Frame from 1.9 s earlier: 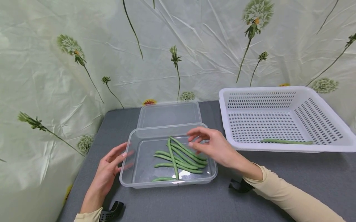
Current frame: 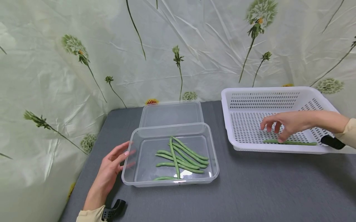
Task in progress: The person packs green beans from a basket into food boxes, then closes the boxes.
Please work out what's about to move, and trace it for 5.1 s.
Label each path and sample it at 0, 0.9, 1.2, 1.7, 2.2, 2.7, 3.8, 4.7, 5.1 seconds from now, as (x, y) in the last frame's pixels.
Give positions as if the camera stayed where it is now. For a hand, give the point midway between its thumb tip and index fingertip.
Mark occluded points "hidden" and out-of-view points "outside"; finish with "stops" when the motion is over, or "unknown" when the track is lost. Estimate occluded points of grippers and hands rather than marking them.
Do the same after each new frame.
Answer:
green bean: (290, 142) (287, 141) (285, 136) (281, 129) (274, 120) (267, 115) (218, 124) (189, 153) (185, 155)
right hand: (270, 137) (273, 139) (268, 134) (262, 118) (259, 108) (254, 101) (216, 109) (175, 143) (177, 150)

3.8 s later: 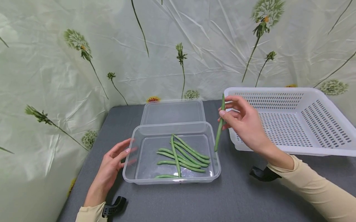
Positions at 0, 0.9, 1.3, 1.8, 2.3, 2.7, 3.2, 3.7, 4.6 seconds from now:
green bean: (221, 123) (191, 152) stops
clear plastic box lid: (173, 116) (173, 116) (173, 116) (173, 116) (173, 116) (173, 116) (173, 116) (173, 116) (175, 107)
left hand: (128, 145) (128, 145) (128, 145) (128, 145) (128, 145) (124, 137) (131, 126) (135, 124) (139, 120)
right hand: (220, 108) (177, 141) (179, 149) (202, 148) (210, 135) (203, 131) (206, 120) (210, 118) (206, 116)

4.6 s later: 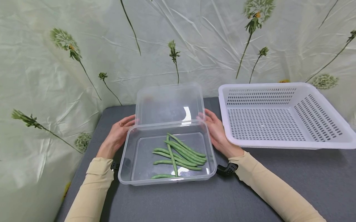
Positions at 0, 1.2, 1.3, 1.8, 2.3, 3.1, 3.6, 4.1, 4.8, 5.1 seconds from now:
clear plastic box lid: (170, 106) (163, 93) (162, 94) (156, 98) (156, 108) (162, 139) (165, 149) (166, 151) stops
left hand: (134, 121) (125, 116) (125, 116) (118, 117) (117, 121) (119, 129) (121, 136) (123, 138) (125, 140) (142, 148)
right hand: (201, 114) (203, 107) (203, 109) (202, 113) (205, 113) (203, 122) (204, 132) (206, 135) (204, 134) (183, 148)

